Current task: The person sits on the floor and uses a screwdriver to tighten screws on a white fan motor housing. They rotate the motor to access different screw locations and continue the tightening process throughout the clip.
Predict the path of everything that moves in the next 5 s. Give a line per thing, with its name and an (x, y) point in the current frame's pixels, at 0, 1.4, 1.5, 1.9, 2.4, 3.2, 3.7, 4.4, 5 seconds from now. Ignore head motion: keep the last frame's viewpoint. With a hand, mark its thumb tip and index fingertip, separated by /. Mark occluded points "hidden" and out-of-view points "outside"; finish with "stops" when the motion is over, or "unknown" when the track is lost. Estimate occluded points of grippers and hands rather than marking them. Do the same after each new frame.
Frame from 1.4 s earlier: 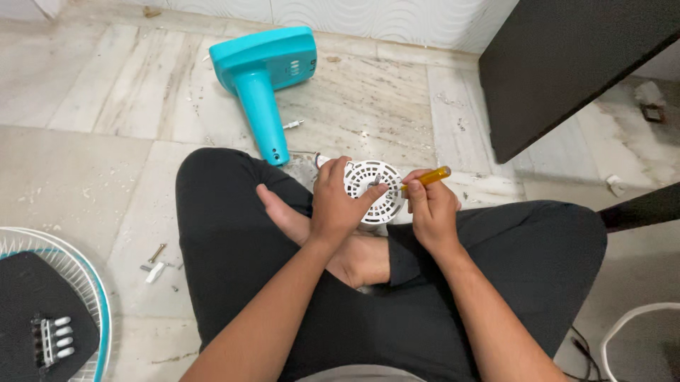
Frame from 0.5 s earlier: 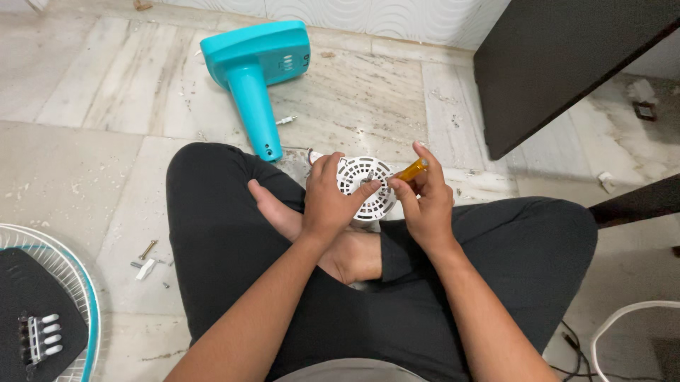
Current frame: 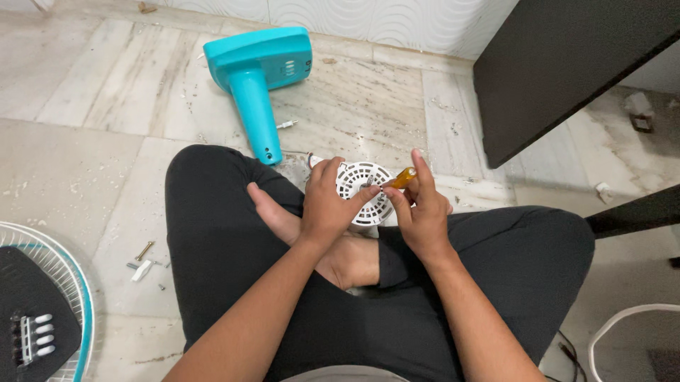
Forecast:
yellow-handled screwdriver: (397, 181) (410, 184) (406, 178) (407, 170) (404, 180) (399, 186) (401, 182) (406, 184) (400, 182)
right hand: (386, 190)/(417, 149) (408, 189)/(408, 173) (402, 185)/(406, 172) (397, 183)/(425, 145) (410, 185)/(423, 159) (400, 187)/(403, 164) (408, 185)/(410, 163) (399, 183)/(412, 161) (407, 186)/(412, 164)

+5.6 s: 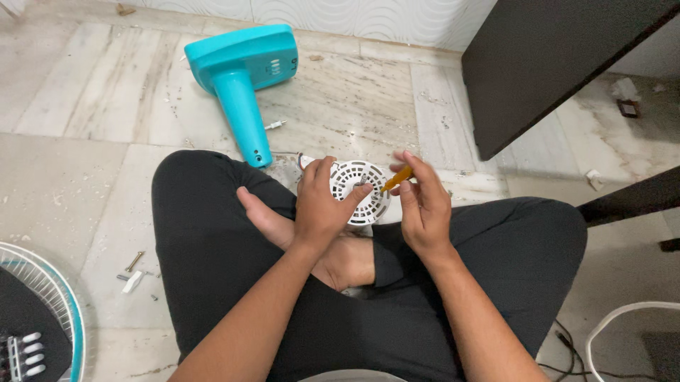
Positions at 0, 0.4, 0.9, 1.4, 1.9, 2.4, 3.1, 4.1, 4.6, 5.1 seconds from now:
yellow-handled screwdriver: (396, 179) (399, 184) (394, 183) (384, 186) (399, 185) (393, 184) (392, 177) (393, 182) (388, 189) (393, 180)
right hand: (401, 181)/(403, 155) (396, 183)/(409, 155) (393, 181)/(394, 158) (393, 185)/(383, 165) (394, 183)/(411, 165) (387, 185)/(392, 163) (388, 180)/(395, 160) (393, 186)/(402, 160) (392, 194)/(394, 169) (390, 185)/(403, 159)

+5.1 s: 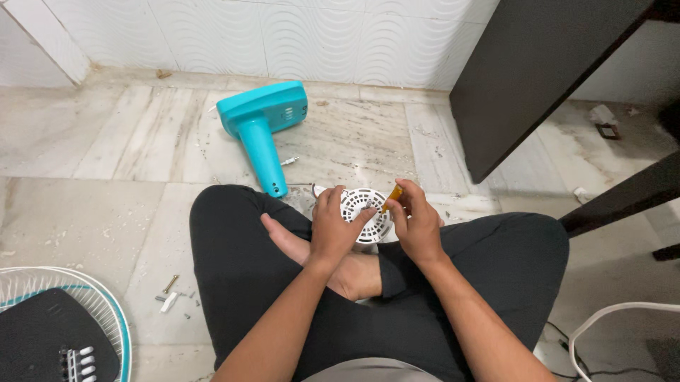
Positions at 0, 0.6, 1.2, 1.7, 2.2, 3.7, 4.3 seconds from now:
right hand: (390, 202)/(399, 179) (390, 207)/(388, 186) (385, 203)/(387, 176) (380, 197)/(383, 180) (386, 197)/(396, 185) (382, 201)/(378, 185) (388, 199)/(378, 172)

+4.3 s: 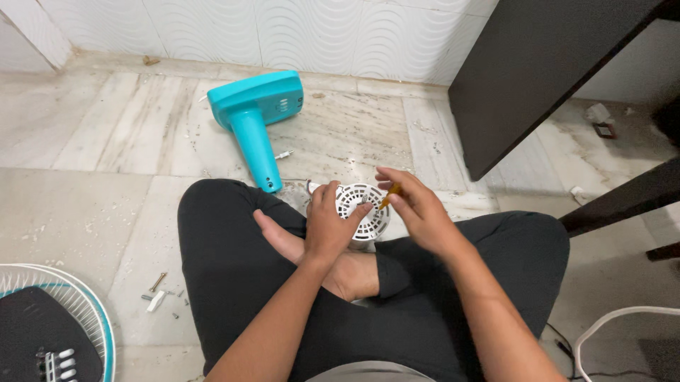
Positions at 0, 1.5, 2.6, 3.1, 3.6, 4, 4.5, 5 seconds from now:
yellow-handled screwdriver: (390, 194) (384, 197) (395, 193) (387, 192) (387, 193) (391, 192) (459, 183) (476, 195)
left hand: (371, 207)/(336, 182) (371, 208)/(336, 183) (370, 207)/(334, 183) (369, 205)/(333, 183) (369, 204)/(334, 182) (369, 204)/(334, 182) (362, 203)/(333, 182) (375, 185)/(373, 158)
right hand: (388, 198)/(378, 169) (381, 202)/(367, 192) (385, 196)/(391, 187) (382, 198)/(383, 193) (378, 198)/(385, 191) (382, 194)/(392, 187) (464, 171)/(465, 164) (463, 179)/(471, 185)

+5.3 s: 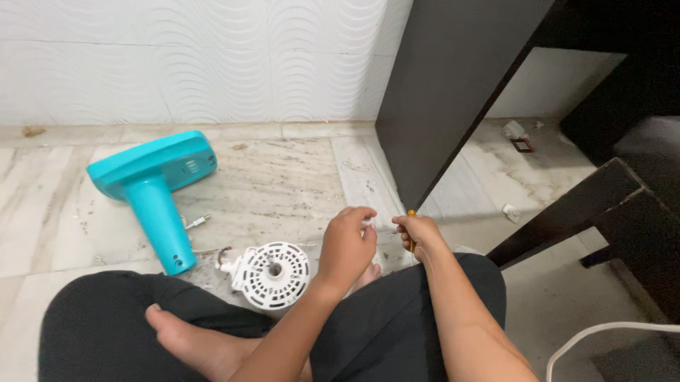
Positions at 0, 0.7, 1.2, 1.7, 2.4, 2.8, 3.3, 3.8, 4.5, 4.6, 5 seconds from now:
white fan motor housing: (274, 276) (274, 276) (274, 276) (274, 276) (274, 276) (274, 276) (274, 276) (284, 278) (285, 295) stops
yellow-handled screwdriver: (411, 232) (414, 236) (412, 227) (395, 223) (325, 253) (317, 262) (322, 261) (335, 249) (331, 253) (334, 256) (324, 264)
small metal screw: hidden hidden hidden (347, 201) (282, 250) (289, 257) (295, 262) (310, 253) hidden hidden hidden
left hand: (370, 227)/(373, 215) (378, 244)/(382, 242) (377, 240)/(379, 239) (346, 200)/(346, 195) (275, 254)/(278, 240) (282, 264)/(282, 244) (283, 270)/(287, 257) (295, 280)/(284, 260) (295, 298)/(293, 286) (294, 298)/(294, 286) (296, 304)/(294, 289)
right hand: (394, 218)/(400, 224) (404, 220)/(401, 221) (401, 211)/(399, 212) (375, 212)/(373, 211) (302, 253)/(298, 244) (302, 263)/(295, 255) (301, 264)/(301, 261) (310, 253)/(317, 253) (308, 259)/(314, 258) (313, 259)/(317, 257) (307, 265)/(310, 258)

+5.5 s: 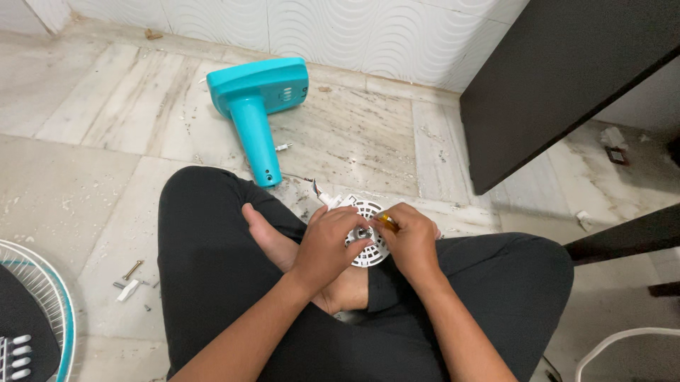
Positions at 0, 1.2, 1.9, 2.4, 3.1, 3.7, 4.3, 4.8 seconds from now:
yellow-handled screwdriver: (388, 223) (386, 225) (392, 222) (401, 220) (419, 219) (407, 218) (400, 220) (393, 221)
left hand: (370, 242)/(366, 224) (348, 238)/(363, 231) (348, 239)/(362, 231) (349, 238)/(363, 231) (356, 239)/(362, 229) stops
right hand: (372, 224)/(380, 219) (376, 230)/(377, 224) (379, 223)/(378, 216) (381, 217)/(381, 213) (406, 218)/(432, 207) (396, 227)/(417, 199) (392, 229)/(416, 197) (396, 224)/(406, 205)

